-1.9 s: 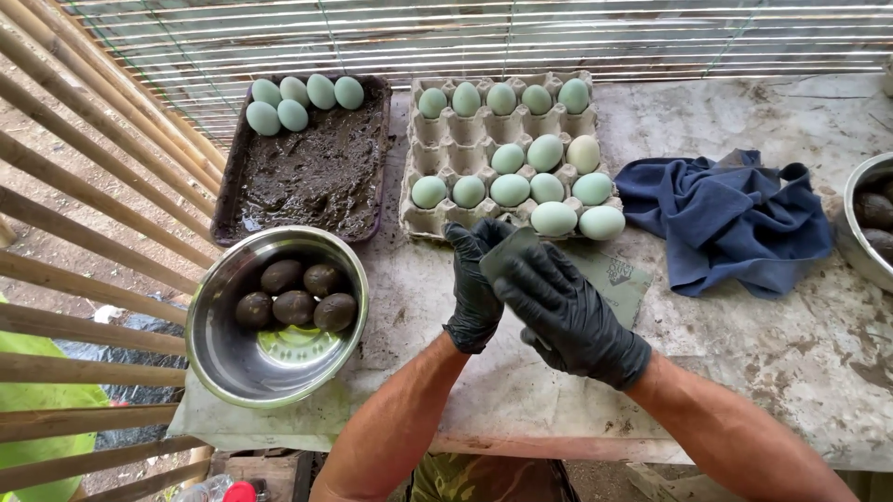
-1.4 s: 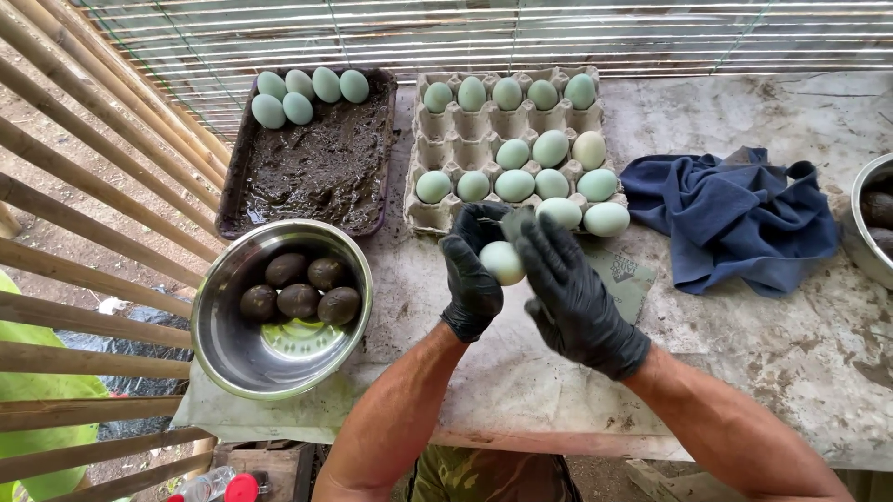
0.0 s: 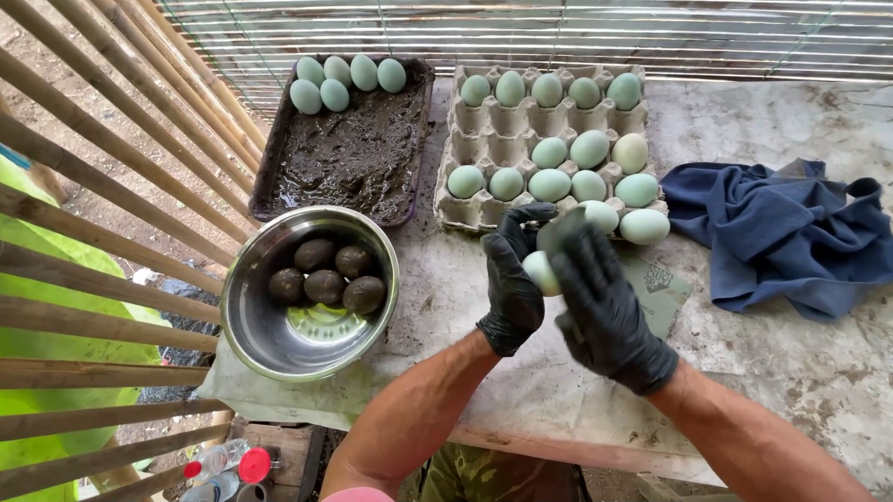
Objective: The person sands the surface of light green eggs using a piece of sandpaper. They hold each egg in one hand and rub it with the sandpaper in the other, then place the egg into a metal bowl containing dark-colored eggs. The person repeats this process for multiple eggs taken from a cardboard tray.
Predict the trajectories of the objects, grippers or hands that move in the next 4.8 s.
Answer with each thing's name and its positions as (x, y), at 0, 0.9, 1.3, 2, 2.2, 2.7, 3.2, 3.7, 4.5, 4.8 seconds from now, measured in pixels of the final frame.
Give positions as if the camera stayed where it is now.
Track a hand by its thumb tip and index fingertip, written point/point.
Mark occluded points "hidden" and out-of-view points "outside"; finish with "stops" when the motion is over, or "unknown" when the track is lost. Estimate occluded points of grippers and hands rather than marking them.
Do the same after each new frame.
small gray sandpaper piece: (564, 237) (568, 236) (577, 225) (551, 251) (552, 251) (556, 253) stops
left hand: (481, 222)/(539, 203) (499, 210)/(560, 234) (492, 215)/(554, 241) (494, 214)/(548, 237) (512, 213)/(553, 239) (512, 221)/(555, 245) (524, 216)/(581, 231) (540, 218)/(577, 229) (517, 212)/(567, 222) (517, 219)/(564, 231)
right hand: (553, 326)/(545, 259) (558, 307)/(543, 268) (567, 288)/(558, 247) (546, 369)/(529, 278) (541, 330)/(533, 275) (533, 308)/(537, 264) (540, 302)/(534, 265) (540, 300)/(535, 259) (541, 301)/(538, 259) (542, 304)/(547, 254)

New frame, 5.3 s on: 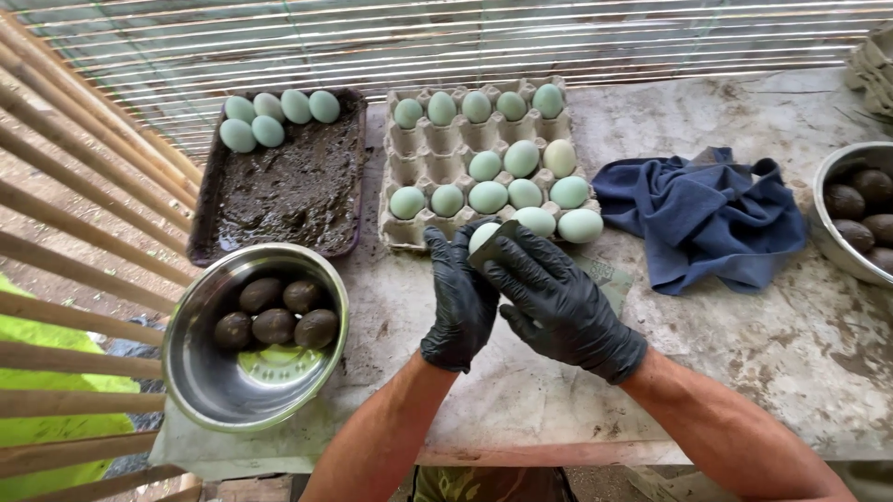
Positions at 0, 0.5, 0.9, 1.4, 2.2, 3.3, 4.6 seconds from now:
light green egg: (487, 240) (493, 243) (496, 246) (493, 238) (509, 243) (496, 239) (497, 251)
small gray sandpaper piece: (497, 248) (513, 234) (513, 230) (515, 238) stops
left hand: (422, 225)/(489, 210) (471, 222)/(491, 208) (496, 232)/(500, 214) (492, 217)/(491, 206) (491, 220)/(505, 204) (491, 223)/(492, 214) (460, 210)/(497, 213)
right hand: (494, 301)/(478, 268) (508, 277)/(489, 242) (511, 269)/(493, 233) (514, 293)/(504, 243) (516, 288)/(509, 240) (514, 291)/(499, 250) (513, 281)/(501, 239)

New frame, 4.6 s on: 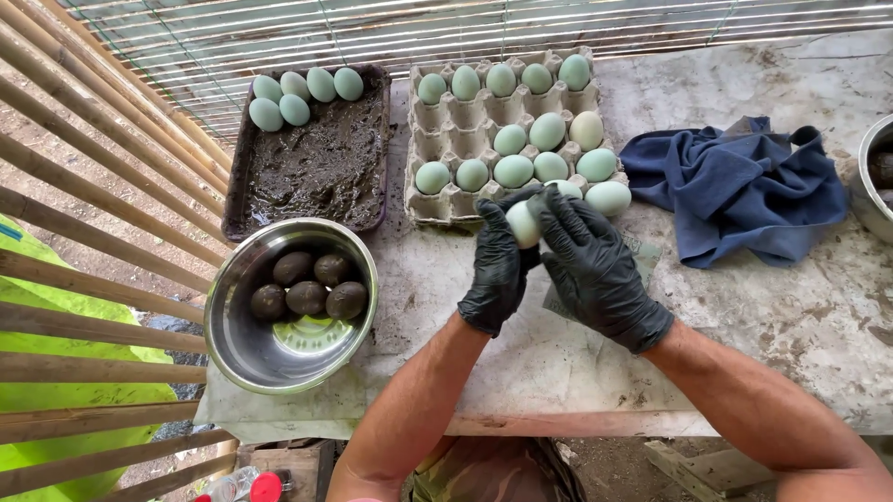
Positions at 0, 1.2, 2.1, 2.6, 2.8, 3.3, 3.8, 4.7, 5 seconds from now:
light green egg: (525, 223) (538, 225) (533, 216) (549, 213) (559, 223) (533, 197) (549, 218) (522, 192) (531, 199)
small gray sandpaper piece: (541, 212) (548, 203) (548, 208) (575, 212) (594, 232) (573, 237) (564, 216) (614, 193) (612, 200)
left hand: (489, 181)/(525, 185) (544, 196)/(549, 187) (530, 197)/(545, 175) (557, 210)/(554, 184) (579, 228)/(556, 189) (552, 211)/(523, 171) (572, 230)/(543, 184) (515, 189)/(510, 167) (530, 192)/(529, 171)
right hand: (541, 252)/(530, 210) (546, 252)/(539, 206) (541, 265)/(525, 224) (574, 250)/(559, 198) (587, 232)/(566, 193) (585, 212)/(569, 211) (564, 246)/(555, 198) (644, 184)/(631, 177) (635, 192)/(633, 180)

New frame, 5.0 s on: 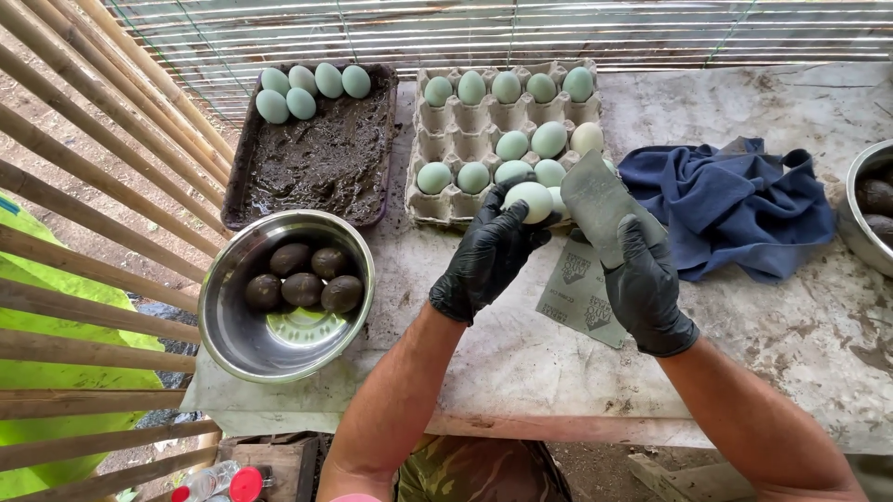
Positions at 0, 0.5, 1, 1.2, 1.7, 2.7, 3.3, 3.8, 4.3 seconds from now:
light green egg: (527, 202) (555, 216) (561, 238) (565, 232) (481, 185) (466, 189) (493, 192) (527, 223) (524, 237)
small gray sandpaper piece: (606, 208) (601, 211) (567, 219) (598, 233) (562, 245) (550, 261) (591, 207) (595, 217) (549, 243)
left hand: (527, 195)/(526, 175) (560, 224)/(553, 201) (584, 255)/(568, 217) (580, 248)/(564, 204) (461, 173)/(496, 170) (436, 177)/(490, 170) (474, 174)/(494, 161) (511, 191)/(543, 190) (539, 195)/(548, 187)
right hand: (628, 201)/(627, 190) (594, 208)/(612, 182) (562, 257)/(552, 204) (583, 234)/(573, 186) (574, 218)/(562, 231) (557, 237)/(552, 250) (600, 197)/(597, 179) (591, 235)/(587, 189) (535, 267)/(526, 225)

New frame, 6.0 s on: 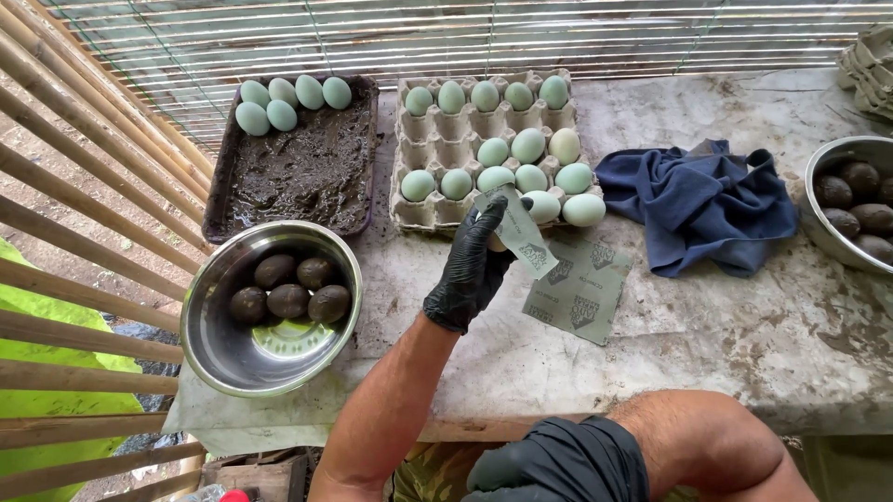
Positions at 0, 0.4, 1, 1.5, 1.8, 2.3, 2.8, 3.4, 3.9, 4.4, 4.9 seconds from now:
light green egg: (497, 237) (498, 240) (510, 231) (496, 217) (499, 231) (499, 239) (497, 221) (504, 223) (490, 223) (497, 227) (503, 230)
small gray sandpaper piece: (519, 231) (520, 234) (535, 213) (532, 210) (513, 218) (518, 200) (512, 225) (521, 197) (501, 233) (505, 228) (597, 256)
left hand: (503, 199)/(510, 183) (509, 194)/(510, 180) (493, 188)/(518, 189) (474, 189)/(503, 204) (481, 186)/(505, 197) (449, 198)/(507, 209) (464, 199)/(511, 200) (520, 220)/(514, 192) (481, 193)/(508, 196) (463, 196)/(502, 212) (462, 200)/(511, 207)

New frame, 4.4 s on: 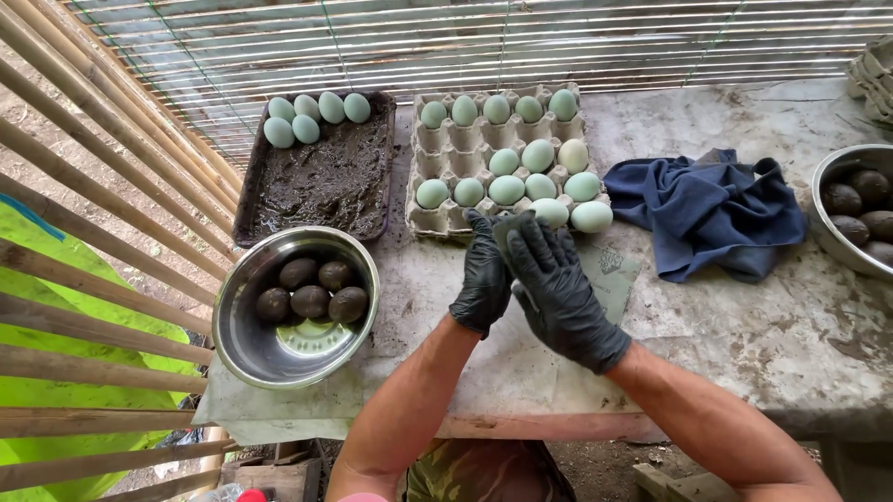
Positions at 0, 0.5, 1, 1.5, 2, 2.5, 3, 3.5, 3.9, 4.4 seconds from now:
light green egg: (508, 232) (514, 236) (500, 299) (473, 333) (444, 318) (402, 260) (304, 96) (329, 119) stops
small gray sandpaper piece: (516, 234) (607, 263) (629, 279) (612, 282) (602, 286) stops
left hand: (477, 203)/(513, 217) (475, 206)/(523, 213) (524, 297)/(515, 275) (492, 345)/(483, 301) (457, 329)/(447, 285) (422, 278)/(403, 233) (325, 110)/(309, 86) (331, 121)/(325, 107) (333, 127)/(325, 109) (324, 123)/(325, 109)
right hand: (510, 287)/(506, 238) (628, 261)/(630, 246) (635, 276)/(648, 258) (530, 291)/(529, 281) (503, 312)/(493, 300) (493, 332)/(475, 322) (488, 346)/(466, 336) stops

